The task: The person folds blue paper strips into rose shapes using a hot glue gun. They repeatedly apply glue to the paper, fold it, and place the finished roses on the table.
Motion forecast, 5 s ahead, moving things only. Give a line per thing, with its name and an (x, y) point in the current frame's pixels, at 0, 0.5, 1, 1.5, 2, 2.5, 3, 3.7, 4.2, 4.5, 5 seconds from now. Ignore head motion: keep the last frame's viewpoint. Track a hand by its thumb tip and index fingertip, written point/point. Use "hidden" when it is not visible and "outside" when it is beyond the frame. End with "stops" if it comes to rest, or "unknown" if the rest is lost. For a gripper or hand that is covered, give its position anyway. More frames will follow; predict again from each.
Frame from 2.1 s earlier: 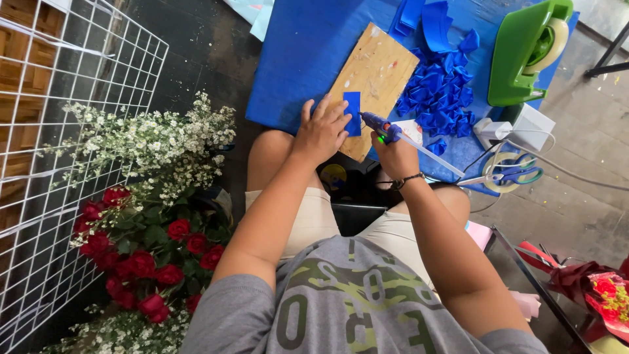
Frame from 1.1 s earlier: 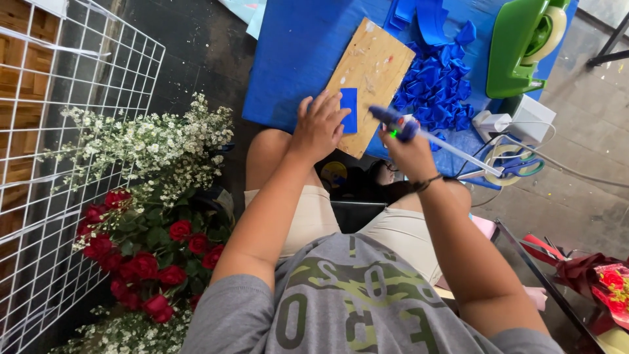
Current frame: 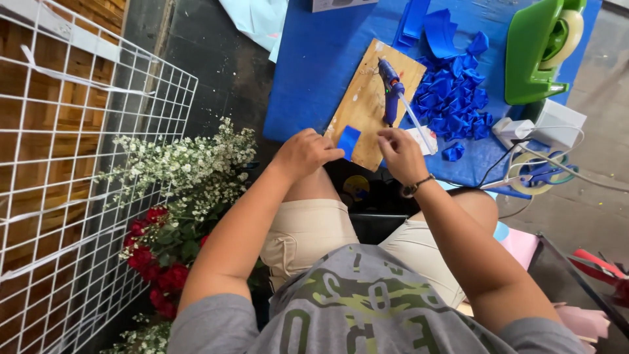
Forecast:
blue ribbon strip: (348, 142) (361, 151) (353, 142) (352, 144) (351, 144) (359, 143) (361, 143) (368, 139) (398, 168) (414, 171) (422, 172)
left hand: (331, 146)/(337, 157) (341, 154)/(352, 157) (332, 137)/(344, 135) (348, 136)/(351, 135) (347, 138)/(351, 137) (353, 141)/(362, 139) (351, 144)/(362, 139) (367, 126)/(362, 114) (396, 169)/(388, 137) (415, 177)/(411, 141) (429, 186)/(427, 150)
right hand: (379, 139)/(378, 133) (395, 110)/(359, 139) (369, 141)/(367, 133) (371, 141)/(369, 142) (369, 142)/(367, 143) (378, 142)/(368, 143) (382, 148)/(374, 144) (398, 178)/(395, 165) (413, 187)/(409, 182) (427, 186)/(441, 165) (432, 183)/(432, 177)

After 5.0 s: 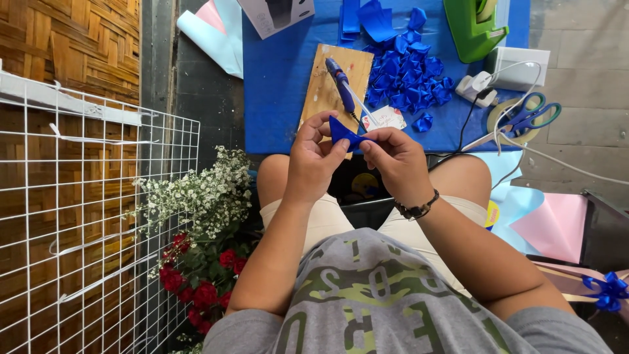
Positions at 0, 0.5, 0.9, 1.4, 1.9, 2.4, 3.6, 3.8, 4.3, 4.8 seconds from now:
blue ribbon strip: (345, 135) (349, 137) (345, 136) (352, 137) (357, 136) (358, 143) (353, 143) (348, 141) (349, 145) (350, 140)
left hand: (348, 143)/(335, 112) (359, 152)/(339, 112) (352, 149)/(333, 102) (357, 149)/(336, 101) (361, 156)/(343, 102) (353, 154)/(347, 103) (362, 160)/(349, 118) (359, 157)/(347, 115) (354, 160)/(343, 121) (348, 154)/(332, 117)
right hand: (363, 143)/(364, 139) (366, 146)/(370, 147) (380, 156)/(372, 143) (373, 147)/(375, 143) (369, 147)/(370, 138) (365, 155)/(365, 144) (377, 140)/(362, 143) (379, 142)/(360, 145) (364, 147)/(363, 140) (360, 143)/(359, 147)

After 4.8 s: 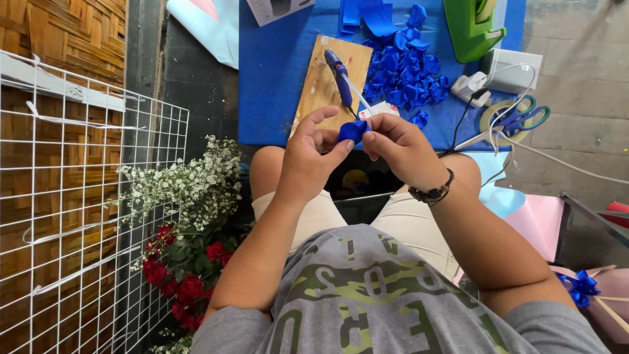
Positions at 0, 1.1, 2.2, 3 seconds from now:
blue ribbon strip: (353, 131) (355, 129) (378, 174) hidden
left hand: (352, 145)/(336, 107) (354, 141)/(340, 109) (352, 235)/(352, 231) (313, 137)/(317, 112)
right hand: (363, 134)/(361, 139) (361, 134)/(358, 142) (381, 171)/(381, 167) (389, 124)/(393, 105)

